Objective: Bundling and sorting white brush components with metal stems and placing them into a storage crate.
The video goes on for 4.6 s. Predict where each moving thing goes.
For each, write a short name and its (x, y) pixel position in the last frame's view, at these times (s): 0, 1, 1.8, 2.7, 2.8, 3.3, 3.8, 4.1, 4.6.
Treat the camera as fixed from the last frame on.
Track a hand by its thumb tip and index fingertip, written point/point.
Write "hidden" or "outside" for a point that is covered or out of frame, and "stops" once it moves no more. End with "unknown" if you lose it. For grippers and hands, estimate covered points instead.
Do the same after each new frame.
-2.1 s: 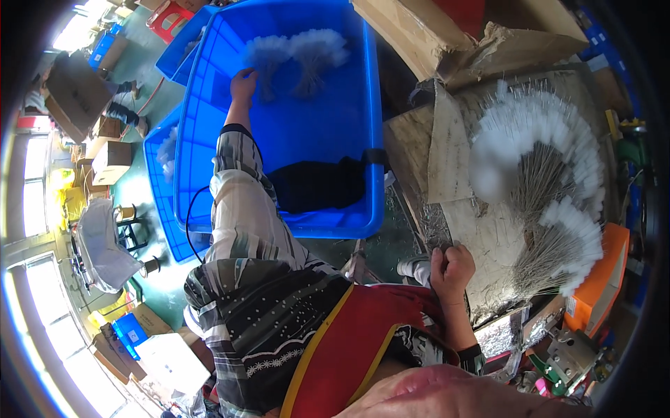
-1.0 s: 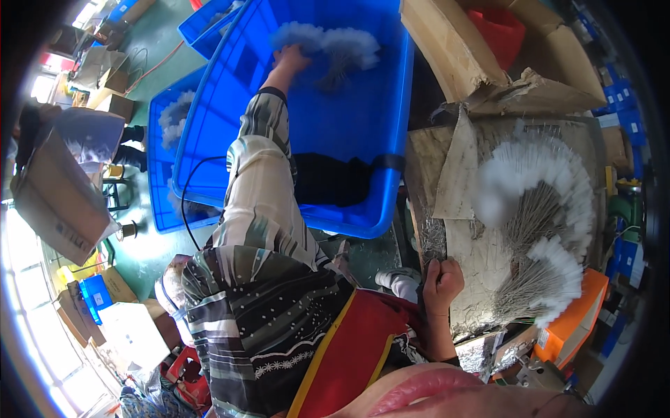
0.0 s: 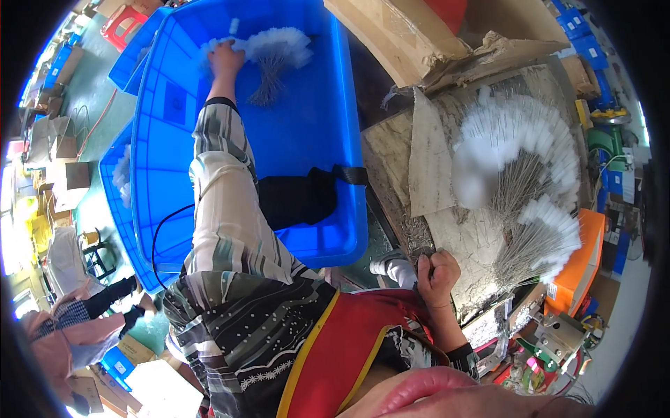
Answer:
bundle of white wire-stem brushes: (218, 52) (231, 64) stops
single white wire-stem brush: (233, 28) (525, 226) (519, 334) (516, 326) (519, 314) (530, 302) stops
left hand: (241, 53)/(231, 42) (540, 244)/(560, 236) (501, 350)/(510, 344) (517, 316)/(519, 315) (529, 299)/(531, 298) (534, 289)/(534, 287) stops
right hand: (425, 256)/(433, 268) (436, 255)/(437, 257) (518, 323)/(510, 315) (496, 364)/(495, 359) (502, 372)/(500, 369) (524, 379)/(522, 378) (536, 387)/(529, 392) (532, 385)/(528, 385) (516, 369)/(526, 365)

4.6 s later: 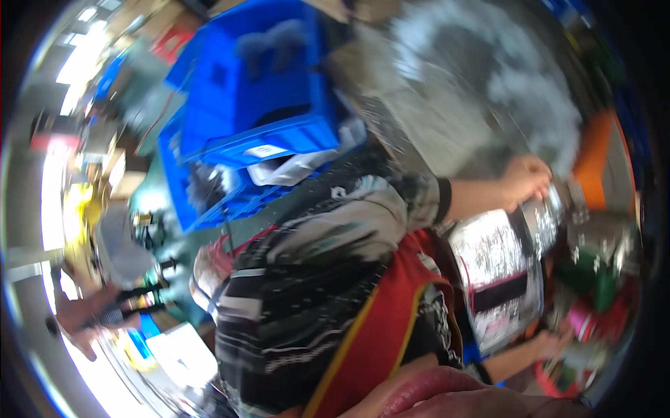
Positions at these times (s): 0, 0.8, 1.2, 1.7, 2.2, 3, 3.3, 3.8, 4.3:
fanned bundle of white wire-stem brushes: hidden hidden hidden hidden (517, 105) (519, 87) (524, 103) (523, 100) (520, 94)
left hand: (547, 176)/(547, 175) (225, 19)/(231, 18) (264, 15)/(265, 15) (471, 113)/(474, 111) (504, 137)/(503, 120) (522, 125)/(519, 114) (519, 128)/(514, 113) (521, 127)/(514, 112) (517, 124)/(512, 108)
right hand: (560, 328)/(573, 323) (572, 289)/(583, 290) (559, 334)/(573, 333) (546, 312)/(550, 314) (521, 161)/(532, 155) (522, 154)/(528, 146) (503, 142)/(505, 135) (507, 147)/(512, 133) (514, 144)/(520, 134)

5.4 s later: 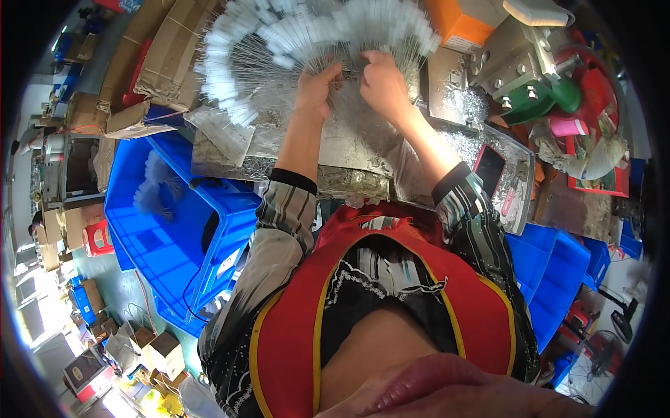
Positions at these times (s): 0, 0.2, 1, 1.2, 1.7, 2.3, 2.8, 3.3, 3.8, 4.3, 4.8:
fanned bundle of white wire-stem brushes: (309, 47) (306, 52) (292, 57) (308, 71) (340, 86) (359, 81) (361, 54) (332, 112) (323, 142) (335, 151) (335, 152)
left hand: (339, 65)/(335, 60) (343, 66)/(338, 57) (326, 75)/(313, 69) (343, 100)/(334, 88) (361, 109)/(351, 99) (378, 114)/(365, 93) (364, 108)/(352, 94) (343, 158)/(335, 160) (323, 187)/(321, 184) (215, 224)/(208, 213) (211, 230)/(207, 226)
right hand: (366, 79)/(362, 67) (356, 89)/(352, 80) (358, 74)/(353, 74) (364, 51)/(350, 42) (361, 50)/(364, 29) (319, 113)/(329, 87) (343, 102)/(325, 59) (347, 164)/(325, 132) (337, 164)/(337, 159) (348, 162)/(333, 151) (349, 163)/(333, 150)

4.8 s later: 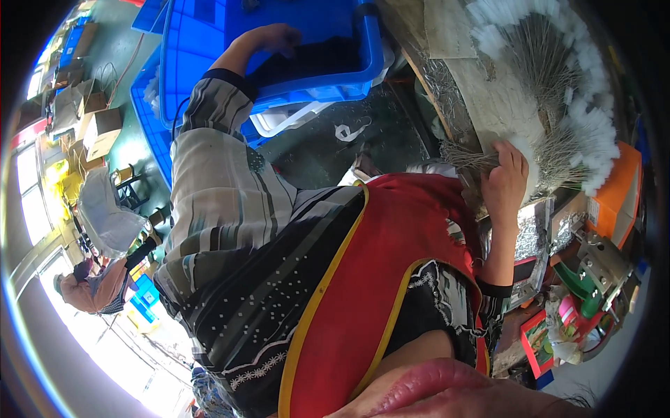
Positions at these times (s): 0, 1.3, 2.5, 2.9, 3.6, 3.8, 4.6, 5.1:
large blue plastic crate: (277, 52) (277, 52) (277, 52) (277, 52) (277, 52) (277, 52) (273, 12) (266, 20)
fanned bundle of white wire-stem brushes: (494, 153) (494, 150) (495, 150) (504, 144) (532, 142) (540, 146) (497, 135) (495, 134)
left hand: (289, 55)/(290, 47) (284, 54)/(283, 47) (285, 47)/(288, 37) outside outside outside (182, 40)/(170, 44) (184, 47)/(171, 48)
right hand: (491, 170)/(497, 151) (489, 169)/(496, 150) (490, 169)/(495, 153) (494, 166)/(503, 151) (527, 163)/(542, 148) (535, 160)/(547, 150) (487, 151)/(488, 152) (491, 153)/(492, 151)

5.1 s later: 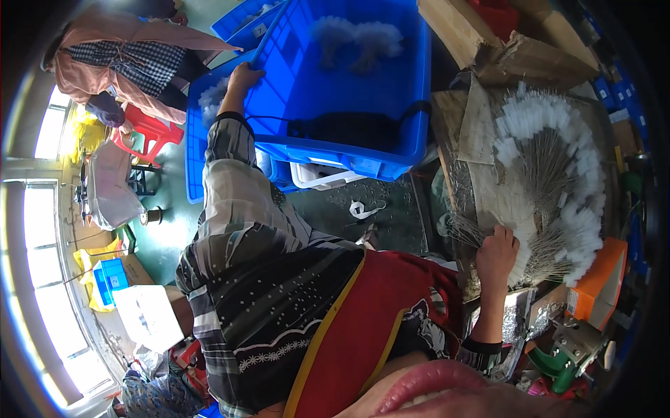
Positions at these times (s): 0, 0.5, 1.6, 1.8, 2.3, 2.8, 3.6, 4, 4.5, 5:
large blue plastic crate: (337, 84) (344, 79) (337, 63) (355, 62) (353, 71) (363, 74) (305, 133) (290, 165) (367, 236) (254, 186)
fanned bundle of white wire-stem brushes: (494, 230) (492, 233) (502, 251) stops
left hand: (265, 73)/(252, 67) (265, 74)/(252, 67) (264, 68)/(261, 68) (270, 64)/(267, 64) (262, 65)/(260, 62) (234, 66)/(232, 62) (197, 127)/(195, 123) (188, 156)/(185, 152) (208, 156)/(208, 144) (182, 115)/(173, 103)
right hand: (488, 245)/(489, 244) (485, 254)/(489, 246) (402, 145)/(395, 159) (400, 148)/(398, 160) (397, 149)/(395, 151) (384, 154)/(381, 155) (334, 187)/(338, 187) (317, 200)/(321, 196) (306, 201)/(319, 204) (386, 207)/(387, 207)

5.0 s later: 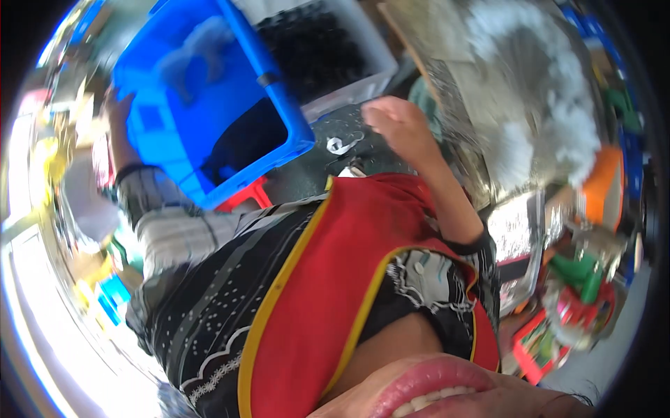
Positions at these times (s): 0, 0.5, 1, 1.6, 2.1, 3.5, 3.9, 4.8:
large blue plastic crate: (209, 102) (244, 41) stops
fanned bundle of white wire-stem brushes: (502, 157) (502, 157) (502, 157) (505, 138) (494, 141) (500, 131) (539, 196) (491, 134)
left hand: (137, 87)/(126, 80) (190, 95)/(188, 84) (434, 76)/(462, 56) (459, 140)/(484, 126) (449, 140)/(471, 124) (493, 110)/(498, 102) (552, 170)/(557, 172) (492, 102)/(501, 106)
right hand: (367, 115)/(368, 118) (417, 144)/(416, 140) (512, 209)/(521, 205) (478, 160)/(485, 151) (466, 153)/(471, 151) (528, 230)/(541, 218) (539, 321)/(536, 324) (539, 157)/(541, 172)

